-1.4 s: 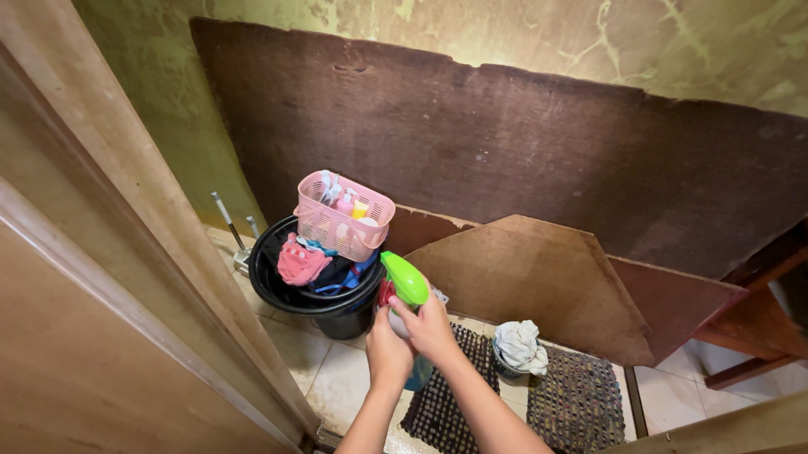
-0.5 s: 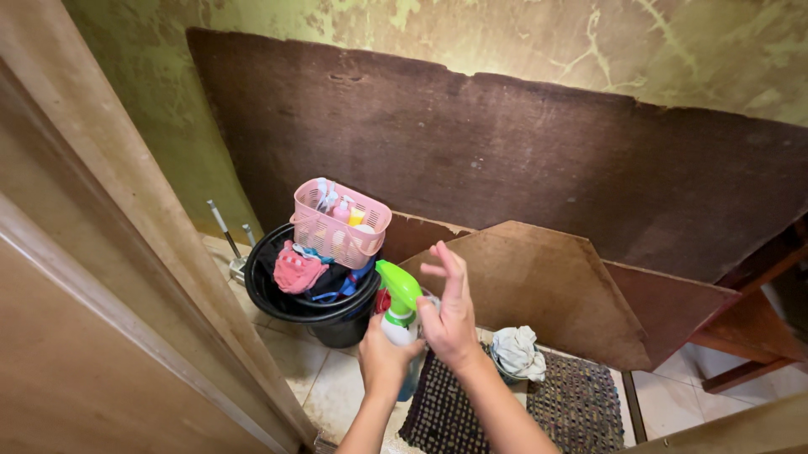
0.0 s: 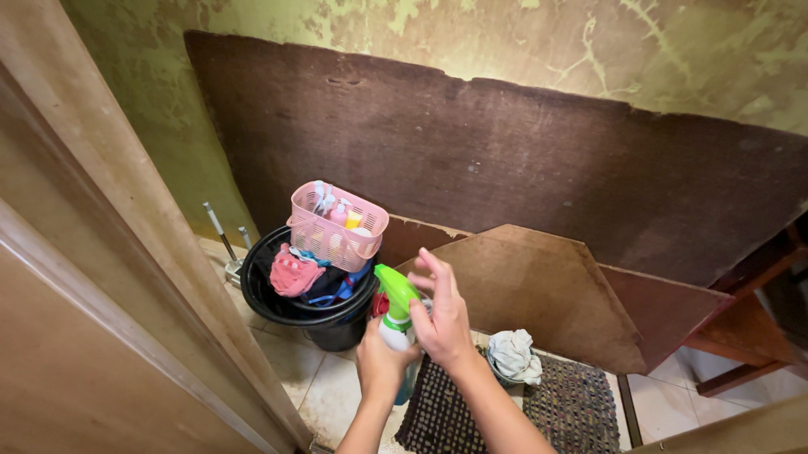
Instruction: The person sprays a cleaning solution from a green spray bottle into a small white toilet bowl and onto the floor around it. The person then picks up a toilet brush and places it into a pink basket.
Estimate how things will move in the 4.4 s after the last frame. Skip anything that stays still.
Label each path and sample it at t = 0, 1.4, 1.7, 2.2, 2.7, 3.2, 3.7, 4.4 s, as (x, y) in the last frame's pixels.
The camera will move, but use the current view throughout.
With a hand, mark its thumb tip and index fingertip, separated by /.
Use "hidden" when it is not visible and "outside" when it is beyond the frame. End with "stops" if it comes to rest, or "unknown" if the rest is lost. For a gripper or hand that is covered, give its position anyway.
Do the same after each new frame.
spray bottle with green trigger head: (396, 332) (395, 329) (394, 331) (394, 330) (419, 328) (422, 337) (413, 335) (426, 345)
left hand: (422, 345)/(394, 323) (413, 347)/(384, 316) (413, 348)/(385, 317) (414, 347)/(390, 319) (436, 351)/(416, 306) (438, 357)/(408, 294) (400, 342)/(384, 296) (449, 312)/(432, 268)
right hand: (416, 302)/(426, 253) (421, 294)/(422, 253) (420, 290)/(423, 254) (411, 289)/(416, 258) (405, 306)/(430, 258) (414, 302)/(420, 294) (415, 304)/(419, 299) (418, 320)/(419, 296)

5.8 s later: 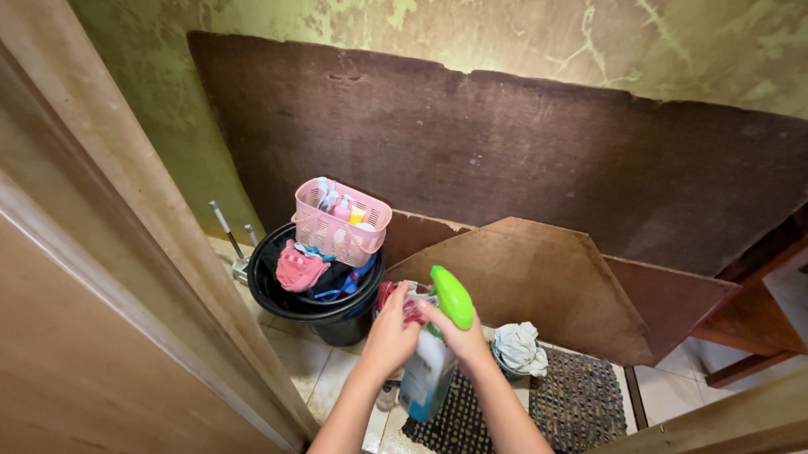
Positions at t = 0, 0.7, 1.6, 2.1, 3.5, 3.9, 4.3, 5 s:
spray bottle with green trigger head: (434, 346) (401, 401) (384, 389) (414, 339) outside outside outside outside
left hand: (411, 321)/(403, 281) (320, 409)/(297, 376) (383, 435)/(357, 364) (430, 371)/(395, 342) outside outside outside outside
right hand: (424, 306)/(429, 291) (379, 401)/(368, 361) (384, 339)/(391, 326) (404, 306)/(404, 295) outside outside outside outside

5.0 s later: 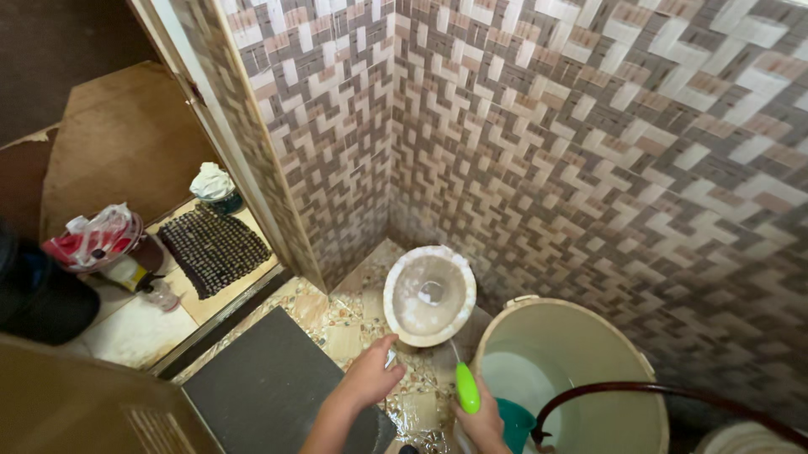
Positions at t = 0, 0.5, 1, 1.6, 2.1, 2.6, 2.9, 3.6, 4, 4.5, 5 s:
spray bottle with green trigger head: (467, 400) (463, 407) (465, 407) (468, 412) (472, 417) (469, 413) (468, 413) (466, 421) (467, 417) (467, 419) (467, 426)
left hand: (402, 367)/(393, 334) (401, 375)/(394, 338) (401, 376)/(395, 338) (403, 377)/(399, 339) (411, 381)/(407, 342) (410, 382)/(406, 344) (411, 383)/(406, 345) (412, 392)/(408, 355) stops
right hand: (454, 402)/(468, 378) (450, 405)/(465, 386) (448, 401)/(468, 370) (450, 408)/(475, 380) (455, 414)/(475, 391) (455, 410)/(472, 389) (453, 410)/(471, 388) (449, 420)/(473, 397) (452, 412)/(475, 392) (453, 417)/(472, 397) (451, 423)/(475, 392)

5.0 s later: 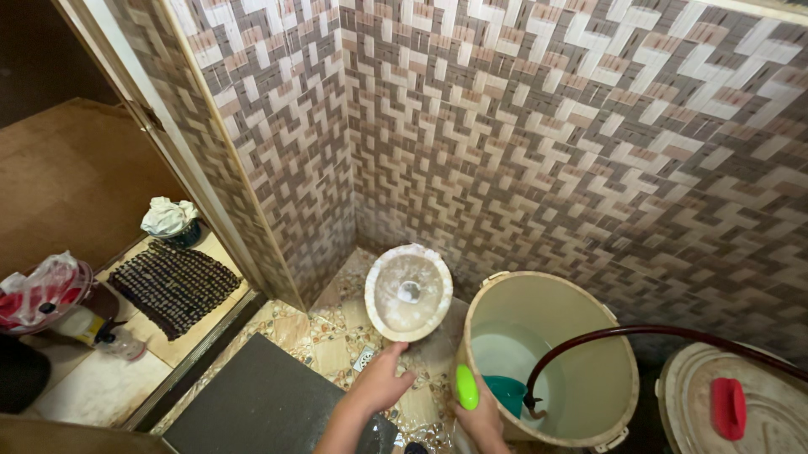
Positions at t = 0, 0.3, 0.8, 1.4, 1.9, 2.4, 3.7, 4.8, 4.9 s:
spray bottle with green trigger head: (467, 400) (467, 398) (470, 408) (469, 434) outside (477, 445) (451, 429) (454, 383) (456, 379)
left hand: (414, 373)/(403, 342) (411, 375)/(401, 343) (410, 381)/(400, 348) (396, 409)/(385, 376) (418, 439)/(403, 408) outside/(396, 425) (409, 451)/(388, 419) (413, 413)/(395, 380) (414, 411)/(397, 376)
right hand: (452, 400)/(469, 368) (452, 403)/(471, 378) (453, 408)/(472, 376) (453, 438)/(466, 401) outside/(467, 421) outside/(462, 416) (440, 435)/(443, 402) (438, 383)/(448, 356) (440, 381)/(451, 358)

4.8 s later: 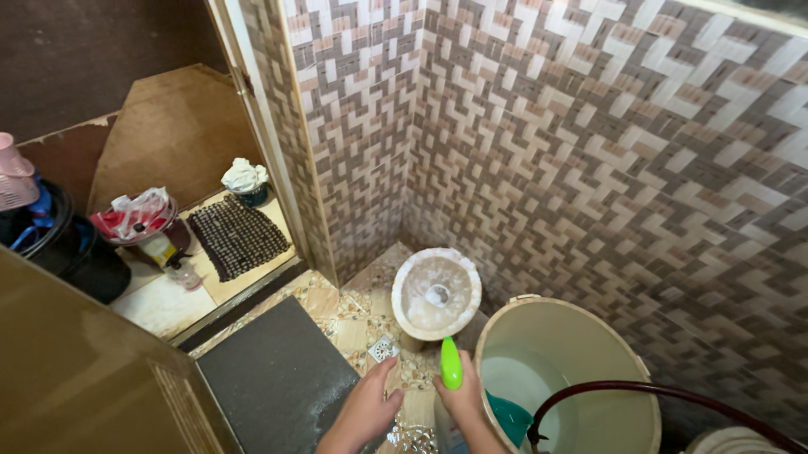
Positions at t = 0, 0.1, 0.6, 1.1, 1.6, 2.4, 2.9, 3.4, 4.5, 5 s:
spray bottle with green trigger head: (451, 381) (454, 379) (468, 379) (470, 383) (467, 394) (461, 397) (456, 406) (432, 402) (410, 390) (412, 393)
left hand: (400, 391)/(392, 357) (402, 390)/(395, 355) (410, 386)/(402, 352) (409, 389)/(402, 353) (407, 392)/(399, 357) (405, 402)/(398, 364) (402, 411)/(395, 377) (394, 392)/(388, 368) (394, 354)/(392, 334) (389, 356)/(388, 338)
right hand: (436, 377)/(451, 354) (438, 375)/(454, 357) (451, 373)/(471, 354) (456, 378)/(473, 362) (452, 388)/(471, 367) (446, 393)/(462, 376) (441, 402)/(459, 378) (420, 402)/(437, 378) (401, 386)/(412, 371) (401, 390)/(417, 374)

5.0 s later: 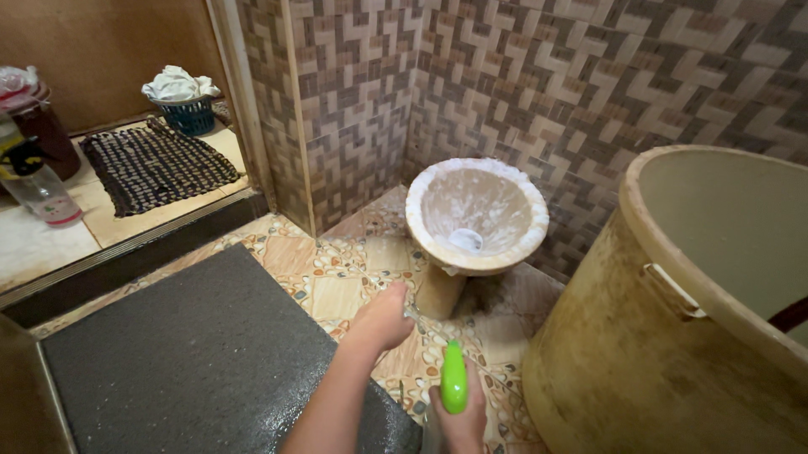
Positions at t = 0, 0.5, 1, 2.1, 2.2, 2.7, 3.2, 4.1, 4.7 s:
spray bottle with green trigger head: (452, 392) (455, 399) (455, 405) (452, 425) (454, 426) (466, 430) (463, 408) (469, 404) (491, 399)
left hand: (407, 319)/(404, 288) (408, 322)/(402, 290) (411, 325)/(405, 299) (414, 328)/(406, 299) (413, 327)/(407, 301) (419, 328)/(409, 302) (430, 327)/(426, 284) (431, 324)/(430, 281) (434, 327)/(434, 285)
right hand: (430, 387)/(458, 355) (437, 395)/(459, 370) (438, 404)/(460, 377) (433, 425)/(451, 400) (435, 424)/(455, 399) (449, 428)/(472, 395) (444, 399)/(480, 368) (451, 398)/(476, 367) (471, 384)/(508, 363)

